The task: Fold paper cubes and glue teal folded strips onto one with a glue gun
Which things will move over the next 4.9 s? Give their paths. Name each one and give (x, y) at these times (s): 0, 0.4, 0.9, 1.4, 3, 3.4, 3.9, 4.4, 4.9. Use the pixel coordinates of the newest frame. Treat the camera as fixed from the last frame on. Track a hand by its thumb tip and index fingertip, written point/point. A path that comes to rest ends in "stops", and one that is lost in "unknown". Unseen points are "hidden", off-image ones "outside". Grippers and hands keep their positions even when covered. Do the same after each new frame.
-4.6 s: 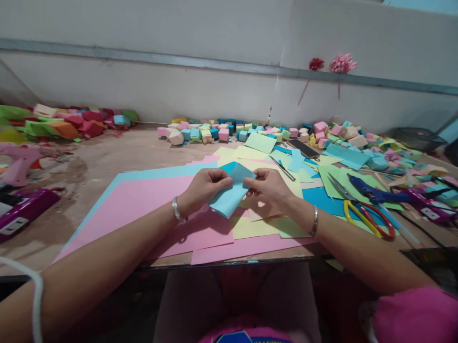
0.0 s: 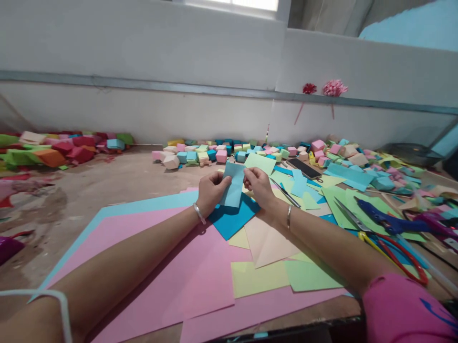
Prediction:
light blue paper square: (233, 184) (233, 180) (235, 179) (226, 173) (231, 169) (236, 167) stops
left hand: (234, 179)/(230, 184) (226, 171)/(226, 184) (239, 182)/(232, 167) (227, 174)/(217, 165) unknown
right hand: (245, 173)/(246, 178) (243, 179)/(243, 166) (242, 181)/(242, 161) (238, 189)/(233, 194) (238, 182)/(240, 184) (243, 179)/(246, 179) stops

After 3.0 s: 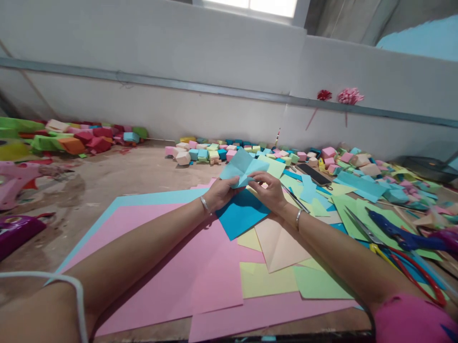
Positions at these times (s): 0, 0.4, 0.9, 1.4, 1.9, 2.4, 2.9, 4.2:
right hand: (249, 183)/(250, 185) (254, 179)/(257, 180) (255, 179)/(257, 183) (255, 178)/(257, 182) (255, 178)/(257, 182) (254, 177)/(257, 179) (255, 176)/(257, 178) (256, 177)/(261, 184)

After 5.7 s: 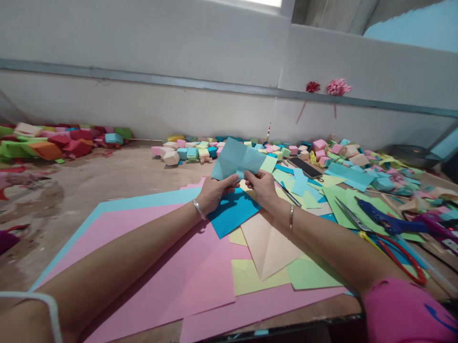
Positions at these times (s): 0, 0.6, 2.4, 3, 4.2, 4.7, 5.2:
light blue paper square: (238, 160) (239, 163) (224, 188) stops
left hand: (240, 175)/(237, 175) (242, 181)/(236, 180) (213, 181)/(215, 175) (220, 195)/(219, 201) (217, 202)/(215, 208) (221, 205)/(223, 207) (223, 207)/(223, 206)

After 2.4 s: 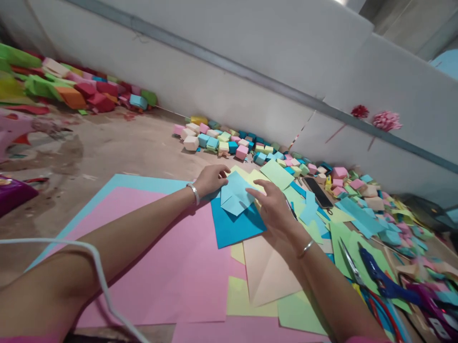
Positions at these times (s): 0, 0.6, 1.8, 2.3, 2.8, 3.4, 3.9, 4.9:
left hand: (228, 183)/(231, 177) (233, 201)/(230, 206) (228, 207)/(224, 213) (232, 212)/(231, 213) (233, 215)/(232, 212) (233, 217)/(230, 215) (227, 202)/(229, 207) (231, 209)/(230, 217)

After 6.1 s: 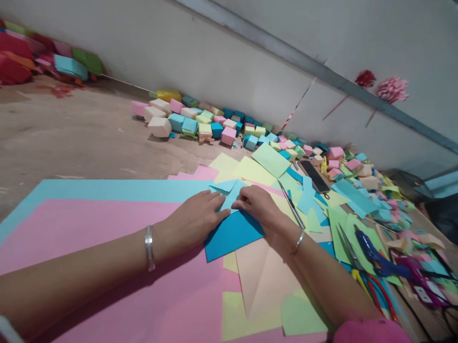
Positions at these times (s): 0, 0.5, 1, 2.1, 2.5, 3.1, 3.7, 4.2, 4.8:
right hand: (231, 206)/(242, 206) (247, 206)/(258, 203) (260, 189)/(251, 183) (236, 207)/(246, 209) (233, 208)/(247, 209) (234, 208)/(248, 205) stops

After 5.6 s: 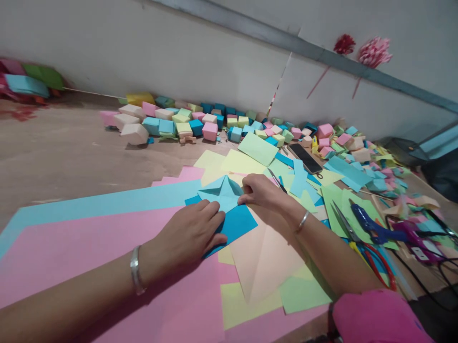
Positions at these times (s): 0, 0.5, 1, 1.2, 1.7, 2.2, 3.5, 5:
light blue paper square: (222, 193) (220, 192) (220, 191) (218, 190) (218, 188) (205, 186) (215, 177) (213, 174)
left hand: (227, 234)/(223, 225) (229, 236)/(215, 233) (224, 219)/(214, 222) (213, 210)/(213, 216) (205, 192)/(207, 193) (193, 171)/(202, 179) (211, 194)/(199, 184) (205, 188)/(194, 190)
right hand: (237, 202)/(251, 196) (236, 211)/(238, 218) (233, 208)/(236, 215) (235, 202)/(234, 207) (229, 191)/(230, 195) (230, 199)/(218, 195) (226, 184)/(229, 193) (233, 179)/(235, 186)

